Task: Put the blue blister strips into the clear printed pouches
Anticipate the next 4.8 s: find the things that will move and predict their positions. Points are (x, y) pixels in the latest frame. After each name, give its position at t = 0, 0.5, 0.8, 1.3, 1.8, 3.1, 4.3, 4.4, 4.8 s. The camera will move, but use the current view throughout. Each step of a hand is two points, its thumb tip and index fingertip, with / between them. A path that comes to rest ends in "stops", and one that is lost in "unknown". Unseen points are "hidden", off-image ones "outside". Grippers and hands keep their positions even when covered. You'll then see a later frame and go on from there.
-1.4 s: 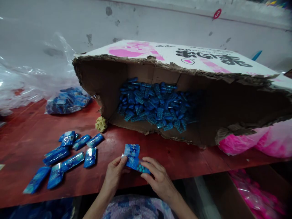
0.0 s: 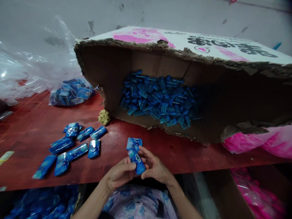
blue printed pouch: (136, 161) (137, 160) (137, 159) (133, 155) (134, 157) (80, 143) stops
blue printed pouch: hidden hidden hidden hidden hidden (133, 143) (139, 152) (140, 153) (134, 151)
left hand: (138, 165)/(144, 160) (137, 164)/(142, 163) (139, 162)/(142, 162) (137, 155)/(141, 153) (136, 157)/(139, 154) unknown
right hand: (141, 182)/(140, 148) (140, 182)/(139, 148) (142, 173)/(139, 149) (138, 163)/(140, 147) (137, 168)/(141, 146) (140, 145)/(138, 147) (163, 134)/(159, 129) (175, 126)/(169, 120) (163, 135)/(163, 126)

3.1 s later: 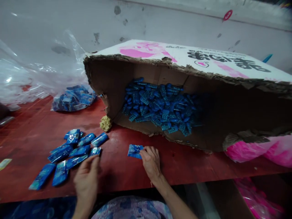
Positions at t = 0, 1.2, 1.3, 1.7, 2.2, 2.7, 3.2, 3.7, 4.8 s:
blue printed pouch: (135, 151) (142, 160) (143, 161) (136, 159) (136, 158) (136, 161) (134, 159) stops
blue blister strip: hidden hidden hidden (166, 137) (151, 162) (154, 157) (151, 164) (149, 163) (148, 166)
right hand: (142, 153)/(139, 155) (166, 141)/(161, 136) (177, 133)/(171, 127) (165, 142)/(165, 133) (151, 167)/(149, 152) (153, 163)/(154, 150) (151, 170)/(151, 156) (149, 170)/(148, 155) (147, 173)/(146, 158)

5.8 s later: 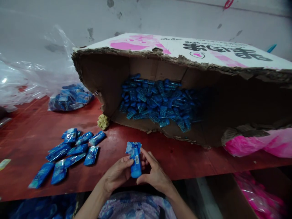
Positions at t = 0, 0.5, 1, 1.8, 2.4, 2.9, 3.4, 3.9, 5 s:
blue printed pouch: (136, 163) (136, 164) (100, 142) stops
blue printed pouch: hidden hidden (134, 148) (133, 149) (135, 155) (138, 153) (133, 153) (133, 154) (134, 160)
blue blister strip: hidden hidden hidden hidden hidden hidden (161, 128) (147, 156) (137, 171)
left hand: (135, 160)/(141, 156) (136, 165)/(142, 163) (81, 154)/(95, 149) (130, 155)/(129, 155) (136, 152)/(135, 153) (139, 151)/(137, 157) (134, 153)/(134, 158) (132, 151)/(133, 157) (135, 164)/(142, 161)
right hand: (137, 183)/(141, 148) (140, 178)/(139, 152) (138, 155)/(136, 148) (140, 149)/(138, 151) (138, 151)/(136, 154) (162, 128)/(157, 125) (161, 130)/(160, 125) (145, 155)/(142, 150) (139, 188)/(137, 149)

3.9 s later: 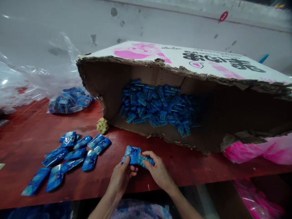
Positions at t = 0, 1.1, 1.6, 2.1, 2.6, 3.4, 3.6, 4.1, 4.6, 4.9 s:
blue printed pouch: (132, 159) (133, 166) (137, 169) (136, 173) (136, 168) (131, 170) (131, 170) (127, 168) stops
blue blister strip: (146, 162) (136, 178) (140, 178) (140, 179) (139, 173) (135, 174) (135, 175) (131, 170) stops
left hand: (132, 157)/(132, 163) (134, 170)/(142, 167) (138, 173)/(142, 171) (139, 177)/(146, 174) (139, 170)/(146, 169) (135, 168)/(142, 168) (134, 172)/(142, 172) (131, 168)/(140, 169) (127, 166)/(138, 168) (130, 167)/(140, 174)
right hand: (144, 161)/(141, 156) (138, 196)/(136, 155) (141, 193)/(138, 156) (146, 193)/(138, 155) (143, 181)/(137, 158) (136, 182)/(135, 159) (135, 189)/(134, 161) (131, 178)/(133, 162) (133, 173)/(130, 161) (134, 172)/(131, 161)

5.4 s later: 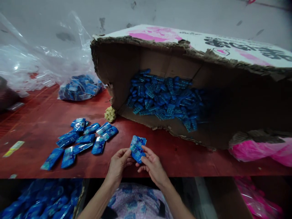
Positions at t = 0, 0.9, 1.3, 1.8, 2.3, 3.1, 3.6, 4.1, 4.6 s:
blue printed pouch: (138, 153) (136, 158) (136, 157) (134, 160) (137, 160) (136, 162) (137, 160) stops
blue blister strip: (140, 157) (138, 162) (138, 161) (135, 165) (139, 164) (138, 168) (138, 167) (141, 167) (140, 164)
left hand: (131, 150)/(131, 153) (127, 149)/(127, 155) (129, 151)/(129, 155) (125, 149)/(127, 154) (131, 152)/(131, 153) (132, 151)/(130, 157) (138, 158)/(141, 160) (139, 162)/(143, 164) (139, 157)/(142, 160)
right hand: (141, 156)/(141, 146) (138, 162)/(140, 145) (137, 164)/(138, 149) (132, 168)/(134, 154) (137, 166)/(140, 150) (135, 173)/(138, 152) (137, 173)/(139, 152) (143, 174)/(142, 150) (141, 168)/(141, 150)

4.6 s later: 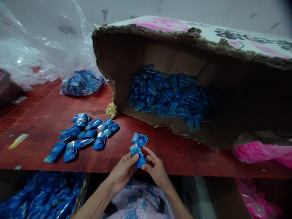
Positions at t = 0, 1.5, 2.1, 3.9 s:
blue printed pouch: (138, 156) (139, 160) (105, 141) (93, 133)
left hand: (140, 154)/(143, 157) (140, 155)/(141, 158) (108, 141)/(102, 136) unknown
right hand: (141, 165)/(142, 147) (144, 173)/(144, 149) (143, 155)/(142, 147) (143, 143)/(140, 143)

